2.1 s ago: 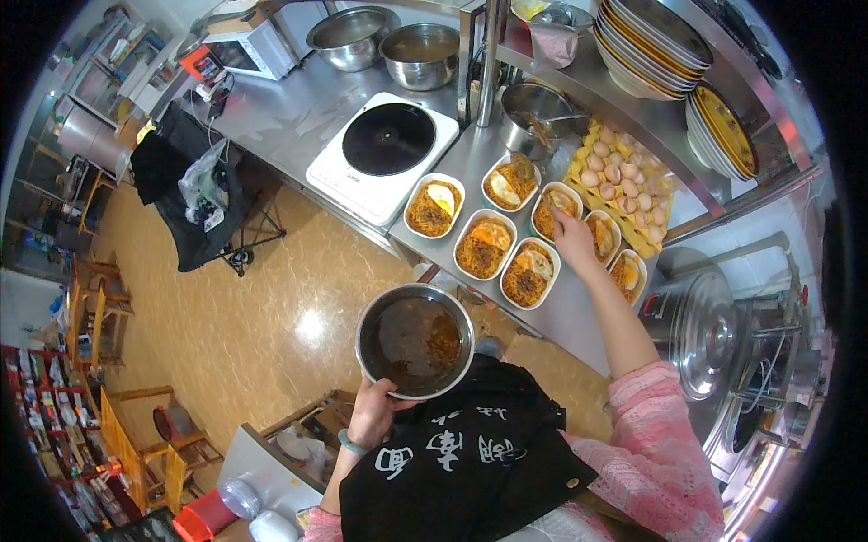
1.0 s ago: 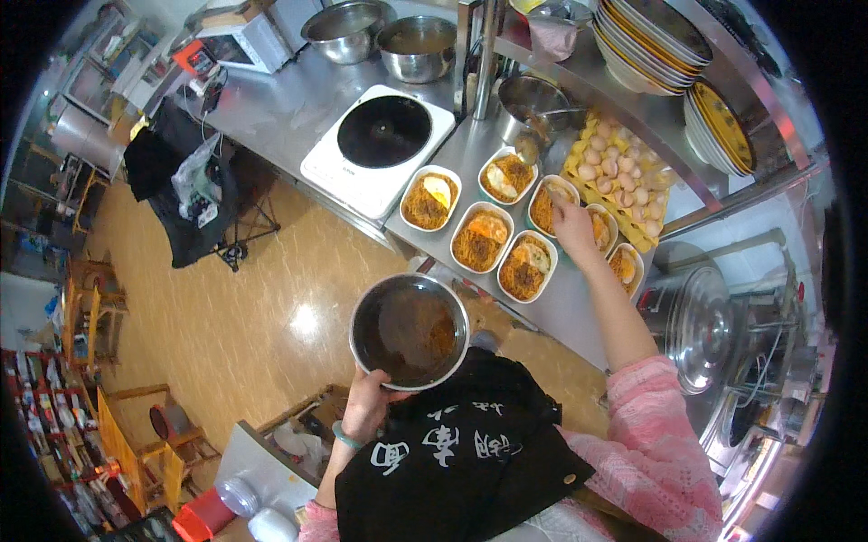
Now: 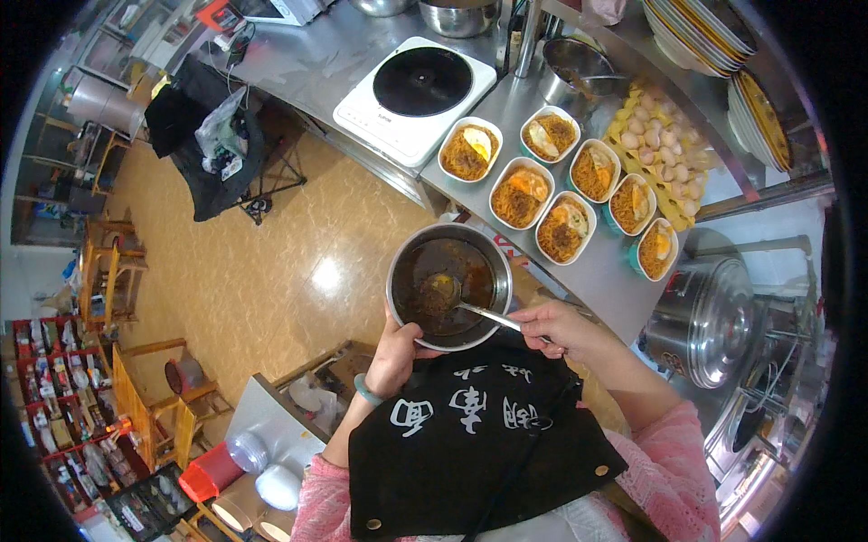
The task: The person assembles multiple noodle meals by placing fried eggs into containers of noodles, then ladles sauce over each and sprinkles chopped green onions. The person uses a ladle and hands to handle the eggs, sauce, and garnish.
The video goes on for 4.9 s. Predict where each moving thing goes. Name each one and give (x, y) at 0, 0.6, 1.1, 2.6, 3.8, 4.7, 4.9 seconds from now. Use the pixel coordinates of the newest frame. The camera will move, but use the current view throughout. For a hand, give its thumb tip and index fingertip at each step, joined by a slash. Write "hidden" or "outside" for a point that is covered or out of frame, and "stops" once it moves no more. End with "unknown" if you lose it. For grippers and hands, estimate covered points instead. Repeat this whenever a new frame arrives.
steel pot of sauce: (449, 287) (456, 287) (461, 289) (480, 275) (474, 279) stops
metal sauce ladle: (472, 306) (491, 285) (511, 278) (641, 236) (653, 245) (495, 310) (522, 283)
left hand: (420, 332)/(408, 294) (421, 330)/(417, 291) (426, 333)/(418, 291) (444, 314)/(451, 293) (439, 319)/(443, 293) (439, 326)/(430, 284) (437, 324)/(438, 290)
right hand: (524, 331)/(505, 324) (554, 313)/(533, 307) (575, 300)/(553, 299) (643, 293)/(643, 271) (655, 292)/(653, 276) (545, 347)/(526, 331) (577, 317)/(560, 304)

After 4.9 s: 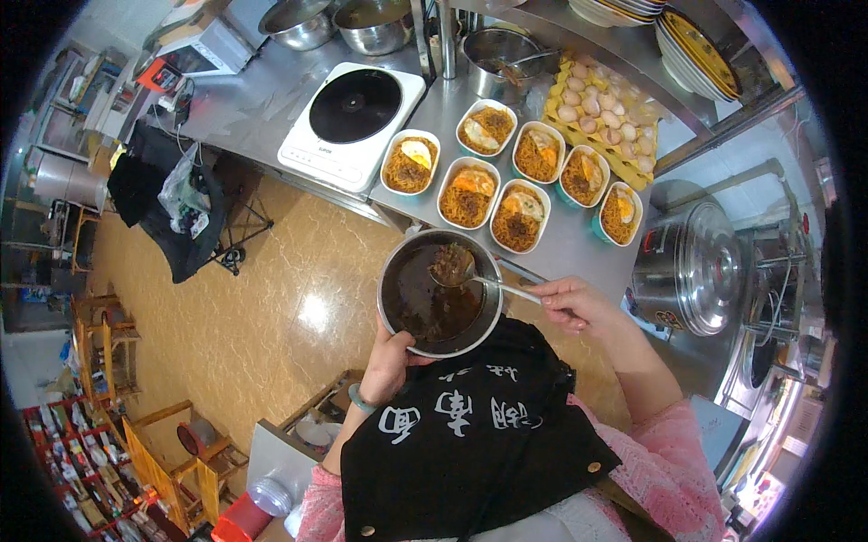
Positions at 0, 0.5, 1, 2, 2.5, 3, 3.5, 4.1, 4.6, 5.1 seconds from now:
metal sauce ladle: (484, 280) (498, 273) (500, 270) (495, 290) (498, 274) (506, 275) (508, 274) (512, 276) (560, 193) (558, 175)
right hand: (546, 301)/(528, 292) (563, 290)/(539, 290) (570, 285)/(543, 292) (550, 319)/(535, 309) (555, 316)/(542, 296) (563, 317)/(553, 298) (568, 315)/(557, 299) (571, 313)/(558, 298) (598, 241)/(590, 231) (581, 210)/(575, 197)

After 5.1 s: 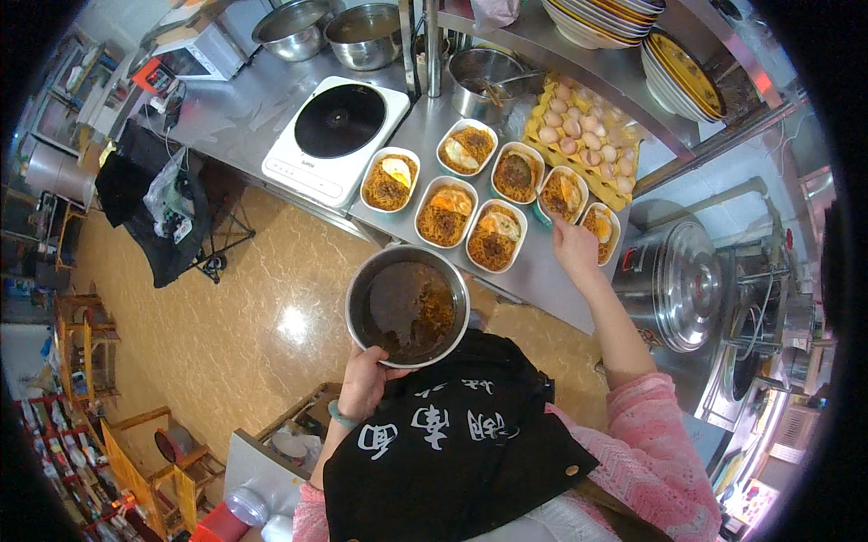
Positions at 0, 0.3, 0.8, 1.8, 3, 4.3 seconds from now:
steel pot of sauce: (408, 306) (408, 304) (411, 305) (413, 303) (456, 314) (505, 394)
metal sauce ladle: (536, 195) (541, 195) (545, 194) (543, 208) (497, 306) (548, 369)
left hand: (385, 352)/(384, 329) (385, 351)/(383, 326) (389, 351)/(389, 327) (388, 348)/(385, 320) (427, 359)/(413, 321) (487, 437)/(471, 406)
right hand: (558, 230)/(552, 217) (562, 233)/(558, 220) (563, 236)/(561, 221) (581, 257)/(572, 245) (554, 321)/(536, 321) (603, 373)/(586, 372)

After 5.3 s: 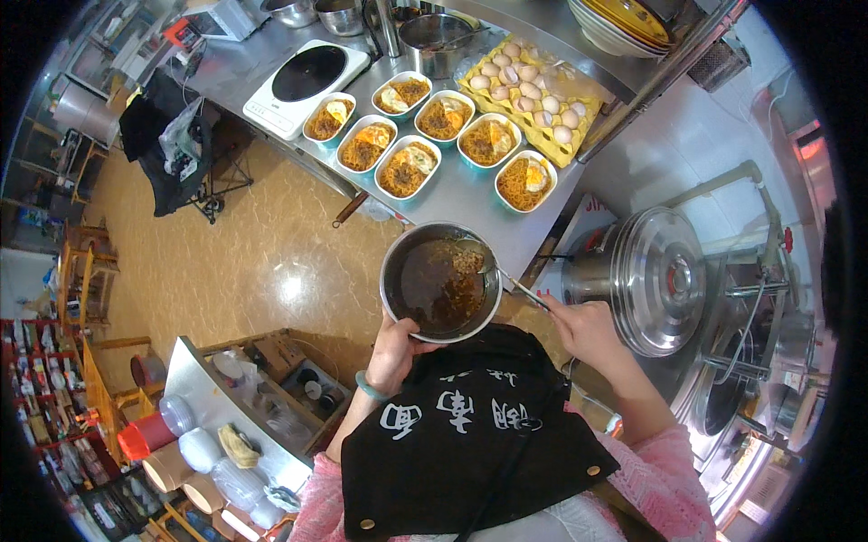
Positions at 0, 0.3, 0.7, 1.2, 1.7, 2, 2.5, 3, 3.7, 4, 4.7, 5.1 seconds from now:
steel pot of sauce: (441, 283) (437, 283) (430, 277) (415, 288) (413, 291) (411, 292) (373, 321) (372, 513) outside outside outside outside
metal sauce ladle: (499, 272) (503, 274) (546, 213) (542, 192) (550, 203) (552, 206) (392, 303) (364, 488) outside outside outside outside
left hand: (416, 327)/(412, 294) (413, 327)/(406, 292) (406, 324)/(398, 293) (395, 335)/(388, 303) (393, 338)/(390, 308) (390, 338)/(386, 308) (377, 360)/(366, 331) (413, 509)/(394, 506) outside outside outside outside
right hand: (554, 319)/(546, 299) (556, 316)/(551, 304) (574, 265)/(571, 251) (570, 236)/(565, 219) (579, 248)/(575, 232) (580, 250)/(578, 235) (492, 313)/(477, 302) (348, 435)/(326, 428) (422, 520)/(406, 523) outside outside outside

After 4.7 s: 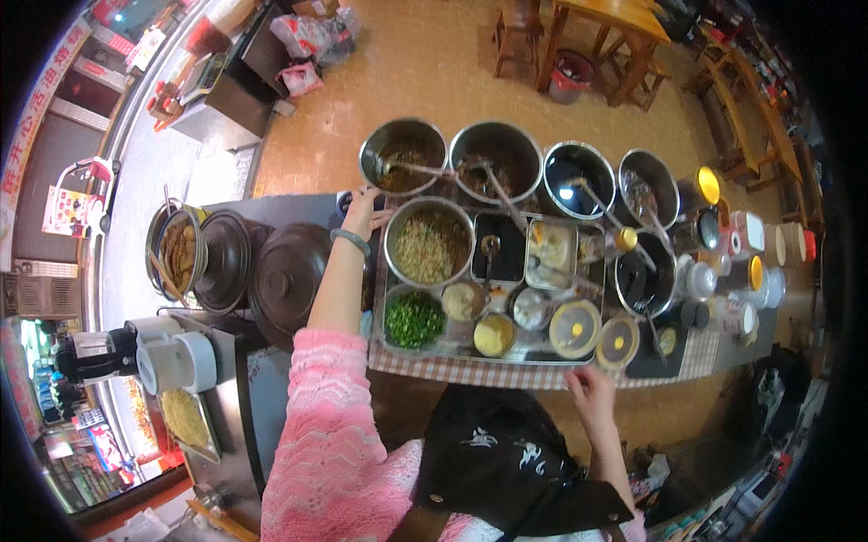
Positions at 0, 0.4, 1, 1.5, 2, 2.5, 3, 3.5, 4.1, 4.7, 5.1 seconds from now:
clear tub of chopped green onions: (414, 318) (410, 317) (432, 332) (654, 450) (670, 507) (686, 507) (689, 506) (695, 503) (697, 504) stops
left hand: (377, 195)/(373, 191) (388, 343)/(380, 330) (414, 361)/(400, 322) (639, 449)/(654, 422) (673, 494)/(680, 487) (693, 495)/(695, 489) (695, 495)/(699, 487) (699, 494)/(704, 484) (699, 496)/(705, 487) (698, 505)/(701, 499) (699, 503)/(704, 494)
right hand: (564, 378)/(569, 373) (437, 339)/(436, 335) (445, 354)/(447, 349) (641, 454)/(643, 451) (668, 506)/(669, 503) outside (675, 533)/(676, 532) (692, 529)/(693, 528) (697, 511)/(698, 509) outside outside

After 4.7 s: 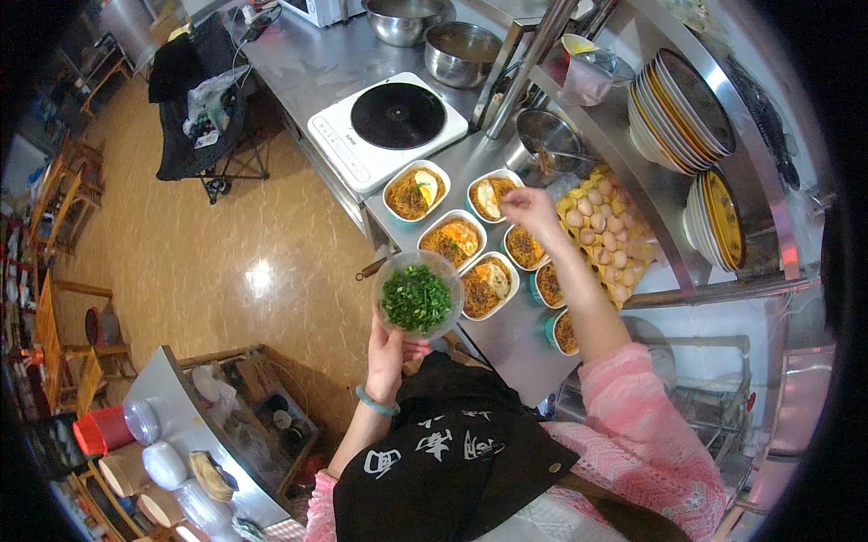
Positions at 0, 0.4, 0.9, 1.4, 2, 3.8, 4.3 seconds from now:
clear tub of chopped green onions: (418, 295) (407, 306) (429, 302) (437, 302) (436, 309) (450, 357) (460, 365)
left hand: (397, 331)/(380, 303) (392, 341)/(370, 315) (407, 338)/(385, 305) (415, 332)/(396, 302) (412, 340)/(396, 311) (420, 376)/(412, 346) (429, 385)/(428, 352)
right hand: (501, 211)/(500, 205) (504, 187)/(504, 183) (423, 331)/(416, 324) (527, 239)/(526, 233) (562, 255)/(562, 254) (583, 322)/(581, 313) (447, 382)/(445, 377)

